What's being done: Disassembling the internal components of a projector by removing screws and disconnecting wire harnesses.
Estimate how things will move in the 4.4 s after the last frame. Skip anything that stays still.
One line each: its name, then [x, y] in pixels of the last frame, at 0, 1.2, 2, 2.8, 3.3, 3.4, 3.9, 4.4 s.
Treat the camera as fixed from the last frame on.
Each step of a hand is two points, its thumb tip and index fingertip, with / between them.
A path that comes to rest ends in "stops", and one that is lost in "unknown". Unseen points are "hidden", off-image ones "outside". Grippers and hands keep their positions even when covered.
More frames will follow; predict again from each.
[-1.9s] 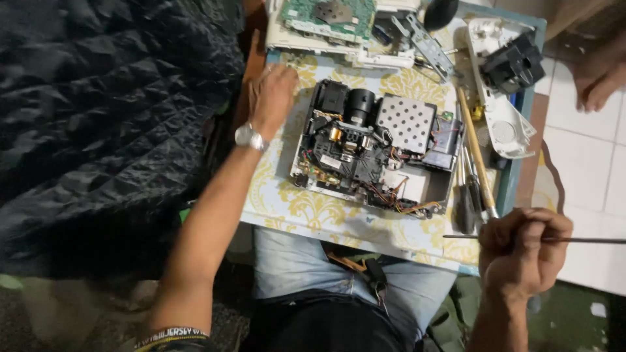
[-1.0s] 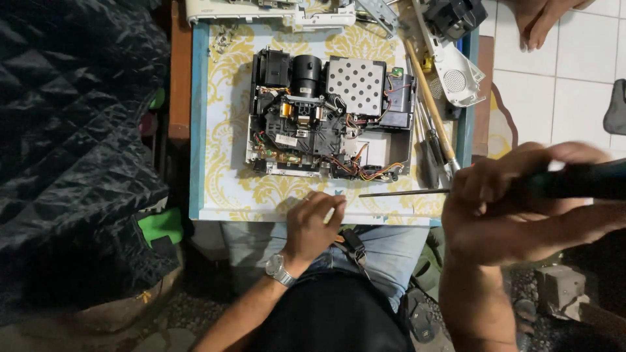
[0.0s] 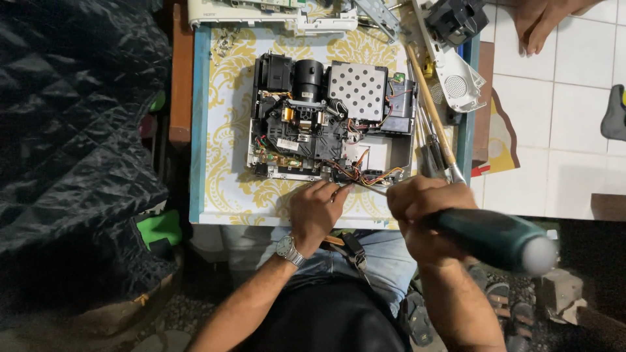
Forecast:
long screwdriver with teal and black handle: [445, 220] [425, 201] [443, 167] [432, 190] [434, 189] [449, 183] [528, 186] [517, 175]
left hand: [348, 190]/[338, 197] [370, 187]/[385, 187] [367, 185]/[389, 177] [383, 188]/[381, 188] [376, 194]/[374, 188] [369, 185]/[375, 182] [330, 184]/[341, 167] [326, 182]/[336, 174]
right hand: [476, 266]/[415, 221] [451, 207]/[416, 210] [444, 150]/[435, 147] [389, 189]/[414, 188] [397, 192]/[403, 174] [411, 188]/[419, 164] [491, 189]/[512, 160] [497, 172]/[521, 154]

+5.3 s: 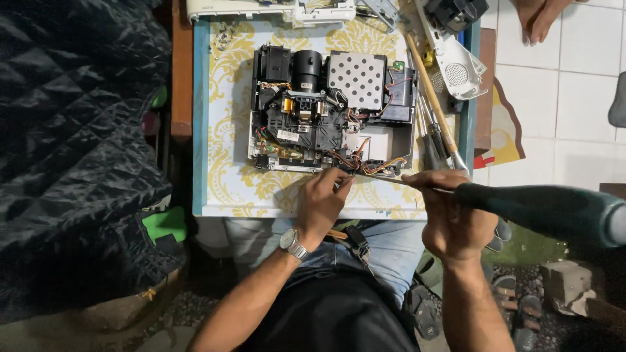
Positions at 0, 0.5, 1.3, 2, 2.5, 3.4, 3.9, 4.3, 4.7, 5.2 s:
long screwdriver with teal and black handle: [469, 195] [467, 193] [454, 179] [453, 185] [453, 183] [472, 184] [463, 193] [466, 192] [479, 188] [473, 187]
left hand: [349, 180]/[347, 183] [350, 178]/[347, 181] [327, 170]/[330, 179] [320, 165]/[327, 180] [320, 166]/[330, 179] [335, 174]/[332, 177] [329, 181]/[328, 172] [324, 186]/[325, 174] [292, 184]/[300, 175] [306, 189]/[312, 204]
right hand: [425, 184]/[429, 180] [425, 185]/[430, 175] [419, 177]/[424, 159] [405, 182]/[415, 157] [409, 179]/[416, 153] [436, 182]/[440, 154] [428, 192]/[434, 162] [429, 192]/[436, 160] [442, 188]/[453, 160] [435, 188]/[446, 155]

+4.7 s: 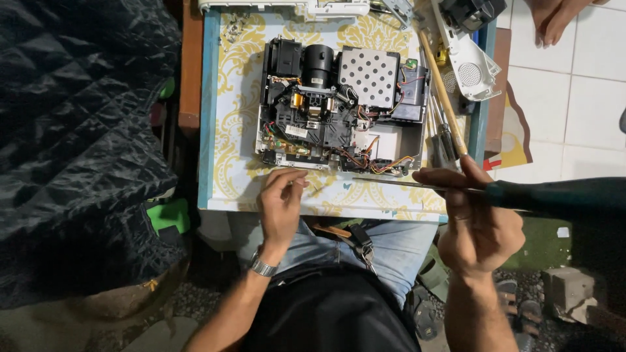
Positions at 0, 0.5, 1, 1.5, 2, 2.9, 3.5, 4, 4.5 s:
long screwdriver with teal and black handle: [494, 194] [488, 192] [527, 186] [558, 205] [542, 178] [398, 156] [411, 151] [416, 158] [416, 160]
left hand: [299, 181]/[307, 173] [312, 187]/[318, 202] [240, 63]/[244, 69] [245, 48]/[243, 39] [349, 176]/[346, 163] [349, 170]/[344, 162] [351, 171]/[344, 163] [350, 169]/[343, 161] [349, 170]/[359, 162]
right hand: [455, 192]/[468, 164] [447, 191]/[461, 159] [487, 186]/[496, 160] [520, 205]/[530, 179] [531, 181]/[531, 178] [375, 167]/[394, 166] [390, 168]/[406, 168] [394, 174]/[409, 173] [392, 172]/[411, 173]

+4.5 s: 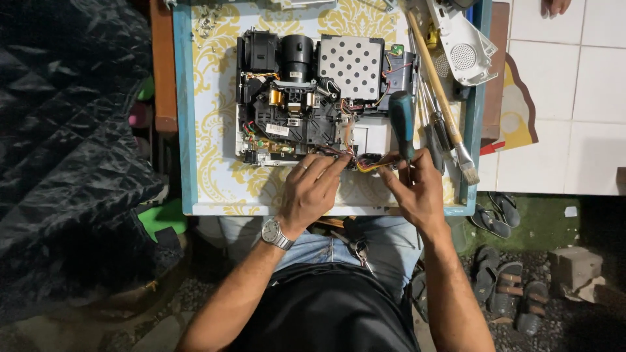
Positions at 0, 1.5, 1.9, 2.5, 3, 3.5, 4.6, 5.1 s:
long screwdriver with teal and black handle: [407, 154] [409, 172] [432, 160] [434, 123] [424, 125] [407, 138] stops
opened projector chassis: [325, 100] [325, 100] [325, 100] [325, 100] [325, 100] [325, 100] [326, 79] [324, 73]
orange wire harness: [366, 167] [360, 188] [369, 170] [369, 147] stops
left hand: [336, 169]/[346, 161] [347, 164]/[349, 139] [337, 166]/[343, 149] [337, 169]/[332, 159] [337, 166]/[331, 160] [285, 153]/[275, 142] [252, 107]/[230, 85] [249, 103]/[229, 85]
right hand: [382, 168]/[402, 169] [374, 197]/[401, 195] [394, 171]/[422, 174] [434, 133]/[436, 137] [425, 129]/[429, 130] [416, 127]/[414, 130] [420, 117]/[425, 96] [414, 112]/[416, 92]

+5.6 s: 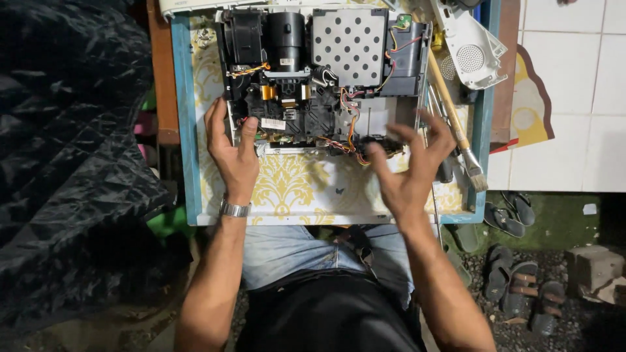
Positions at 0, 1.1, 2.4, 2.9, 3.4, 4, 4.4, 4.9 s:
opened projector chassis: [323, 83] [325, 82] [317, 87] [316, 87] [315, 98] [318, 96] stops
orange wire harness: [354, 149] [324, 127] [328, 138] [319, 137] [332, 147] [334, 146] [332, 153] [362, 148]
left hand: [252, 119]/[224, 98] [250, 120]/[224, 98] [249, 115]/[228, 96] [249, 118]/[228, 101] [249, 128]/[228, 113] [285, 156]/[284, 144] [338, 166]/[332, 156] [344, 160]/[340, 155]
right hand: [368, 144]/[387, 127] [301, 175]/[321, 137] [341, 145]/[341, 145] [343, 148]/[344, 148] [346, 158]/[356, 154] [356, 149]/[355, 146] [360, 168]/[355, 137] [379, 162]/[391, 130]

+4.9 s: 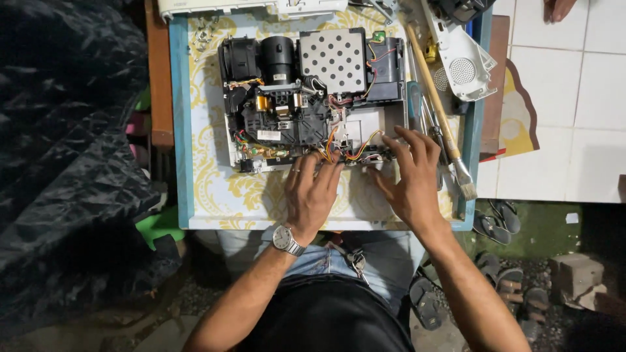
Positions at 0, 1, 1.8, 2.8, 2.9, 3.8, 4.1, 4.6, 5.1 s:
orange wire harness: [356, 154] [356, 155] [358, 159] [345, 192] [342, 193] [339, 170] [331, 162] [349, 183] [327, 160]
left hand: [337, 166]/[333, 161] [332, 167]/[334, 163] [334, 170]/[333, 160] [333, 179]/[338, 179] [331, 181]/[334, 179] [334, 171]/[333, 175] [333, 174]/[333, 180] [345, 184]/[338, 173] [328, 169]/[322, 166]
right hand: [371, 168]/[384, 137] [402, 102]/[401, 101] [409, 119]/[402, 107] [402, 121]/[401, 108] [402, 122]/[400, 109] [401, 123]/[399, 110] [402, 123]/[399, 110] [401, 122]/[399, 110] [357, 159]/[371, 141]

